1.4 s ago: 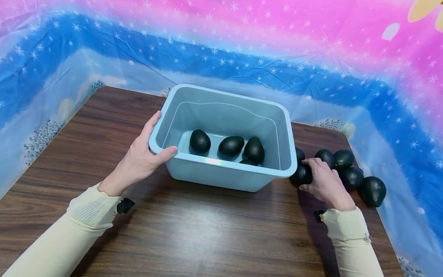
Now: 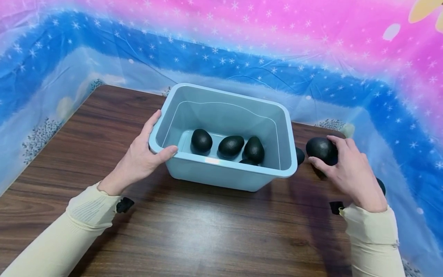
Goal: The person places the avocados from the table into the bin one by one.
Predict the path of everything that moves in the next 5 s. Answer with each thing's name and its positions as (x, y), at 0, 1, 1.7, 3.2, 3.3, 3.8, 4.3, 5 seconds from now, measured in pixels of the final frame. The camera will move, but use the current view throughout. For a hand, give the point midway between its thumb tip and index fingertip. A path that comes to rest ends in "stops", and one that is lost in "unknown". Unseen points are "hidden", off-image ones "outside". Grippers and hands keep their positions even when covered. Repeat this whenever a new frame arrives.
dark avocado: (321, 151) (317, 119) (297, 122) (261, 160) stops
right hand: (311, 147) (304, 120) (285, 122) (275, 127) (276, 125) (292, 126) (322, 135) (349, 147)

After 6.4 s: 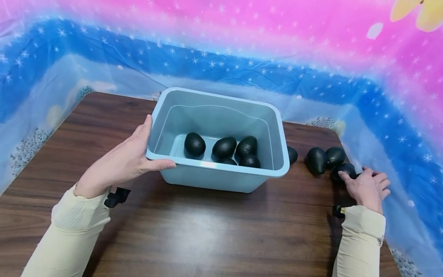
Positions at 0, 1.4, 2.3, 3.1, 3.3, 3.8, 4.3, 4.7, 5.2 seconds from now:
dark avocado: (343, 174) (345, 168) (355, 136) (301, 138) (295, 139) (278, 142) (272, 141) (270, 141) (247, 161)
right hand: (342, 167) (334, 163) (346, 136) (297, 139) (290, 141) (274, 143) (269, 145) stops

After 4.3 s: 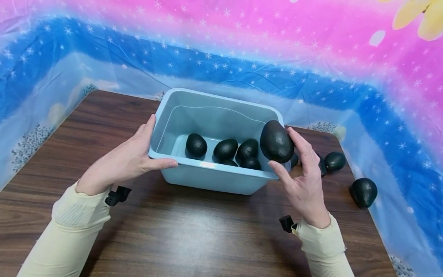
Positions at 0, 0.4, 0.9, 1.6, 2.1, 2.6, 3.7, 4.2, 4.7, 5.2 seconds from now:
dark avocado: (277, 142) (275, 142) (250, 161) stops
dark avocado: (316, 165) (316, 165) (316, 165) (316, 165) (316, 165) (316, 165) (310, 161) (306, 161) (306, 161) (316, 153)
right hand: (272, 147) (270, 147) (270, 148) (317, 136) (322, 141) (313, 152) (302, 158) (297, 158) (298, 157) (307, 148)

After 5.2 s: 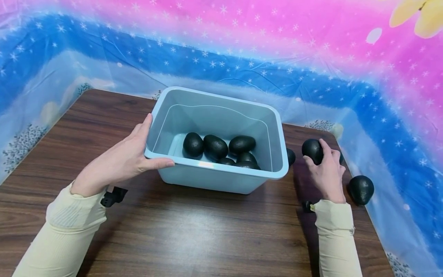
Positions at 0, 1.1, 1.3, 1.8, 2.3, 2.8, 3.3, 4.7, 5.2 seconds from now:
dark avocado: (313, 152) (326, 134) (318, 135) (296, 140) (282, 145) (272, 148) (217, 145) stops
right hand: (304, 146) (318, 133) (312, 135) (291, 142) (278, 147) (267, 151) (268, 150) (361, 138) (359, 158)

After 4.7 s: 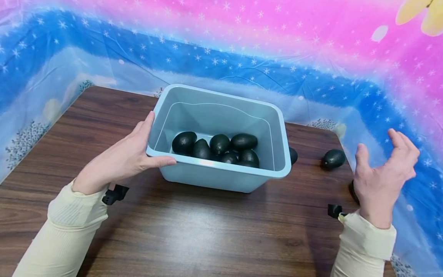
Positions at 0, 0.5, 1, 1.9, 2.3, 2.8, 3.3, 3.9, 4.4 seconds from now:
dark avocado: (359, 190) (359, 190) (359, 190) (354, 184) (350, 183) (357, 175) (363, 158) (357, 146) (345, 140)
right hand: (365, 137) (363, 158) (355, 174) (349, 178) (339, 180) (348, 171) (354, 152) (346, 139) (335, 136)

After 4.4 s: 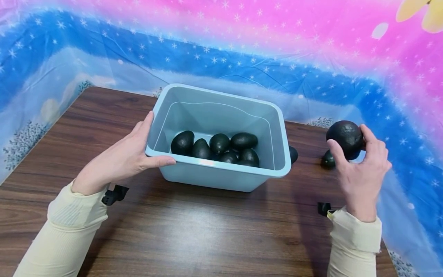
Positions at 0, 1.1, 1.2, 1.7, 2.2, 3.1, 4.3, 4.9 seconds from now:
dark avocado: (345, 140) (304, 139) (299, 141) (284, 146) (275, 146) (237, 143) stops
right hand: (335, 135) (297, 139) (292, 141) (277, 148) (269, 150) (274, 143) (323, 141) (323, 150)

